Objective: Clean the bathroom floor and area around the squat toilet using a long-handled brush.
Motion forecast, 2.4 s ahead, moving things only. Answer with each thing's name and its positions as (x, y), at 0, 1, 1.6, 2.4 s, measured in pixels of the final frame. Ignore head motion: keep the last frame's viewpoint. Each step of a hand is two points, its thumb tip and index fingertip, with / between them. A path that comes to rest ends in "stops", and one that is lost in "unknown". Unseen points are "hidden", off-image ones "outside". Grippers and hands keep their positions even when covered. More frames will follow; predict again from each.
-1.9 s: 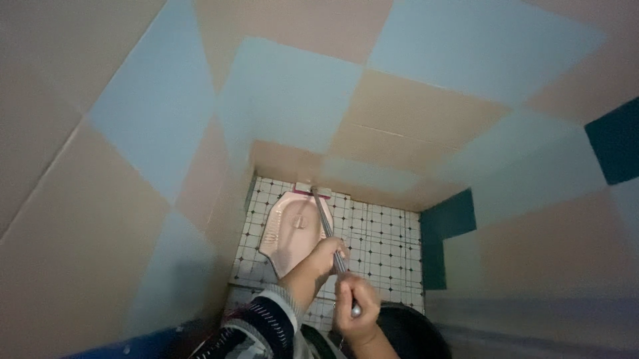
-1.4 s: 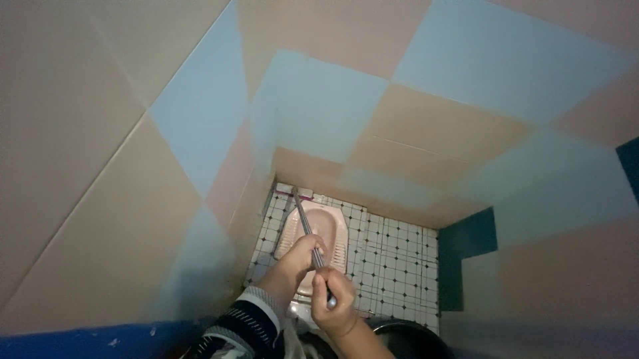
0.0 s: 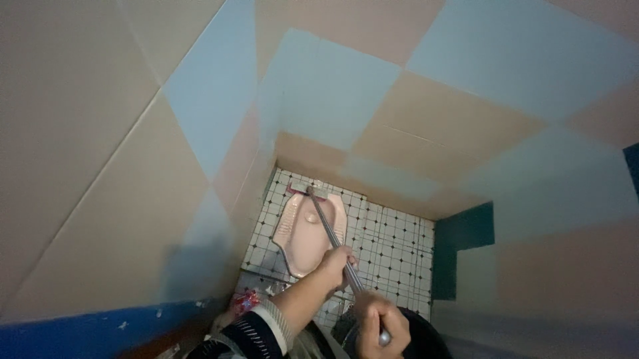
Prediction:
long-handled scrub brush: (332, 235) (315, 301) outside (301, 261)
left hand: (349, 247)/(349, 250) (336, 323)/(337, 316) outside (321, 283)/(321, 285)
right hand: (370, 304)/(364, 304) outside outside (321, 335)/(315, 339)

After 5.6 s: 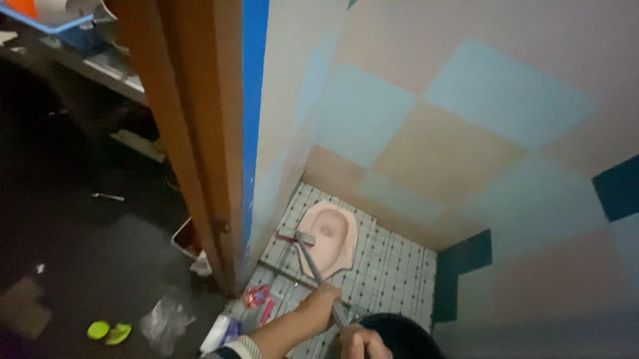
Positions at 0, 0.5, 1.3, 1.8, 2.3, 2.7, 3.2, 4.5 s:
long-handled scrub brush: (316, 273) (320, 254) (333, 230) (330, 273) (329, 241) (331, 225) (326, 260) (330, 223)
left hand: (339, 301)/(338, 301) (336, 287)/(337, 285) (347, 265)/(350, 261) (349, 312)/(356, 308) (344, 268)/(345, 269) (344, 256)/(347, 251) (344, 293)/(345, 294) (341, 257)/(344, 252)
right hand: (361, 346)/(356, 350) (358, 303)/(351, 308) (366, 270)/(359, 275) (393, 340)/(386, 342) (365, 285)/(358, 289) (361, 262)/(356, 267) (369, 319)/(361, 327) (362, 262)/(355, 266)

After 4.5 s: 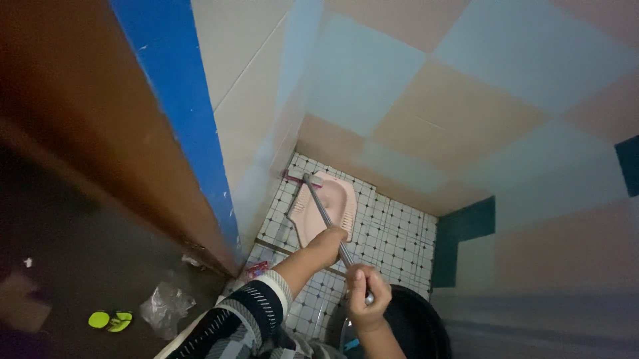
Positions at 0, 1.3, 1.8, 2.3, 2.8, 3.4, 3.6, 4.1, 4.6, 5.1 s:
long-handled scrub brush: (326, 217) (332, 237) (332, 223) (334, 277) (328, 252) (333, 225) (331, 238) (328, 281) (329, 243) (329, 214)
left hand: (338, 249)/(342, 244) (344, 267)/(347, 261) (344, 257)/(348, 250) (350, 314)/(359, 307) (344, 286)/(348, 279) (344, 256)/(351, 248) (343, 271)/(348, 265) (346, 311)/(353, 307) (342, 273)/(345, 268) (341, 245)/(345, 241)
right hand: (360, 271)/(353, 275) (368, 298)/(361, 301) (366, 282)/(358, 282) (398, 358)/outside (377, 322)/(367, 326) (365, 284)/(358, 286) (374, 304)/(365, 304) (382, 357)/outside (370, 309)/(361, 311) (361, 269)/(355, 273)

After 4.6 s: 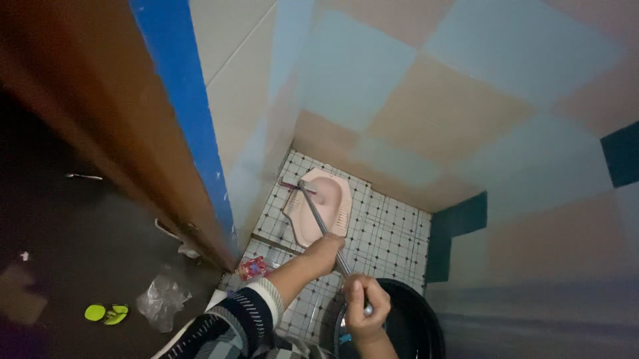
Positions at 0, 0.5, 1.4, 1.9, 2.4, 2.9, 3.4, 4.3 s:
long-handled scrub brush: (321, 224) (321, 197) (324, 257) (321, 213) (320, 214) (318, 261) (317, 232) (325, 231)
left hand: (335, 256)/(338, 251) (334, 229)/(338, 225) (341, 291)/(346, 285) (333, 244)/(337, 240) (337, 247)/(342, 240) (338, 294)/(345, 287) (335, 264)/(337, 258) (346, 268)/(349, 262)
right hand: (359, 281)/(350, 284) (350, 245)/(345, 250) (377, 325)/(367, 330) (354, 265)/(346, 267) (359, 269)/(351, 272) (386, 323)/(373, 327) (358, 288)/(350, 292) (378, 290)/(369, 293)

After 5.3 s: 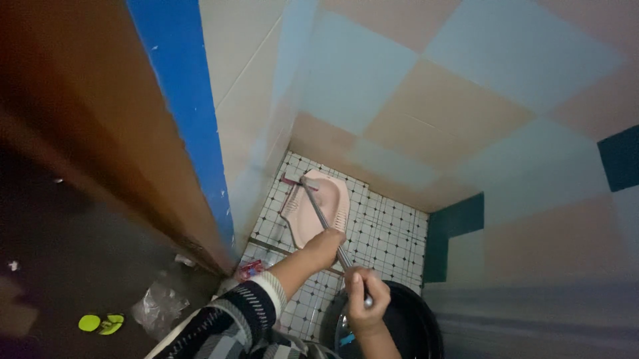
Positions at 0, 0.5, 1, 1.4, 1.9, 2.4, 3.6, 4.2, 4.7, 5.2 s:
long-handled scrub brush: (323, 219) (321, 222) (318, 270) (314, 256) (312, 219) (316, 246) (321, 217) (333, 260) (331, 245) (325, 222)
left hand: (337, 250)/(341, 246) (334, 253)/(340, 246) (341, 301)/(345, 296) (332, 289)/(336, 281) (326, 249)/(330, 244) (336, 281)/(338, 271) (334, 245)/(337, 242) (351, 294)/(357, 289) (346, 278)/(347, 273) (338, 251)/(342, 246)
right hand: (357, 275)/(350, 278) (362, 276)/(353, 279) (379, 335)/(369, 344) (360, 319)/(350, 322) (337, 277)/(333, 280) (365, 309)/(355, 314) (351, 272)/(343, 275) (401, 327)/(389, 334) (377, 307)/(368, 311) (357, 278)/(350, 283)

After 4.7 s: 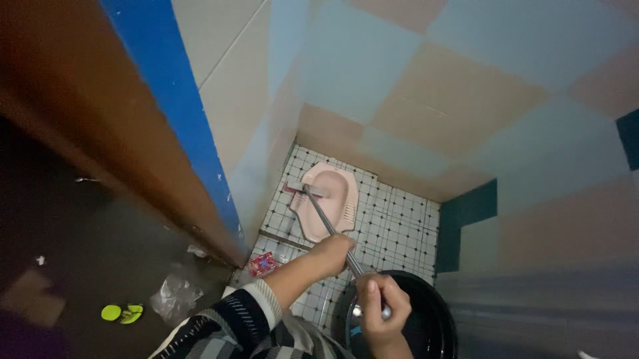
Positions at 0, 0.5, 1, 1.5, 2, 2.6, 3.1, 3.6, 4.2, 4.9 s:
long-handled scrub brush: (329, 225) (324, 204) (322, 239) (323, 237) (328, 205) (325, 246) (324, 249) (326, 210) (331, 238) (330, 238)
left hand: (345, 259)/(347, 254) (338, 234)/(342, 229) (347, 275)/(349, 267) (341, 275)/(347, 265) (340, 239)/(344, 234) (346, 281)/(348, 273) (341, 281)/(346, 274) (342, 239)/(344, 237) (348, 271)/(352, 264) (346, 269)/(348, 263)
right hand: (371, 281)/(363, 286) (353, 255)/(346, 260) (383, 296)/(372, 301) (366, 297)/(359, 303) (355, 258)/(350, 263) (379, 307)/(368, 312) (372, 306)/(362, 313) (355, 262)/(348, 268) (372, 301)/(365, 306) (378, 295)/(369, 299)

